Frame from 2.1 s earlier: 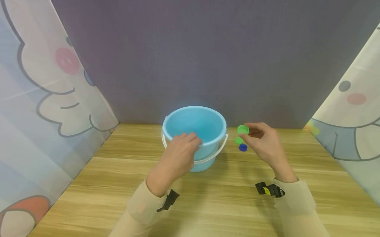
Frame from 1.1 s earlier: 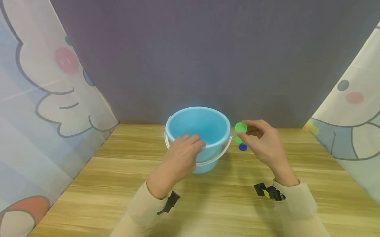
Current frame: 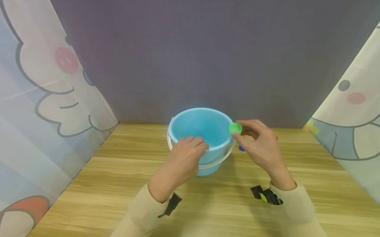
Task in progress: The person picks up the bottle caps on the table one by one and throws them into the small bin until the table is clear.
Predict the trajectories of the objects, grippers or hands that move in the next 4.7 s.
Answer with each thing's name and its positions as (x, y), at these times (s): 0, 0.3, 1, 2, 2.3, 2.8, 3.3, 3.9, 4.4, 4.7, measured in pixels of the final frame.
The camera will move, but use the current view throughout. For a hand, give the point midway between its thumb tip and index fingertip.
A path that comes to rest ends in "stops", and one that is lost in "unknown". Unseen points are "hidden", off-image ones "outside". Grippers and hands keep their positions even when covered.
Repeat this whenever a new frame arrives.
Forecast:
light blue plastic bucket with white handle: (201, 139) (203, 140) (206, 141) (208, 143) (209, 144) stops
light green bottle cap: (235, 128) (233, 130) (228, 132) (224, 134) (224, 134) (224, 134) hidden hidden hidden hidden
left hand: (204, 154) (205, 156) (209, 158) (211, 161) stops
right hand: (237, 131) (234, 133) (229, 134) (225, 136) (225, 136) (226, 135) (236, 132) (244, 128) (250, 125) (253, 126)

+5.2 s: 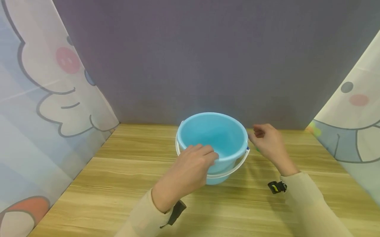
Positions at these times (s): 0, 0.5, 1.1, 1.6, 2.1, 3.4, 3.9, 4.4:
right hand: (254, 131) (248, 137) (247, 141) (244, 147) (247, 152) unknown

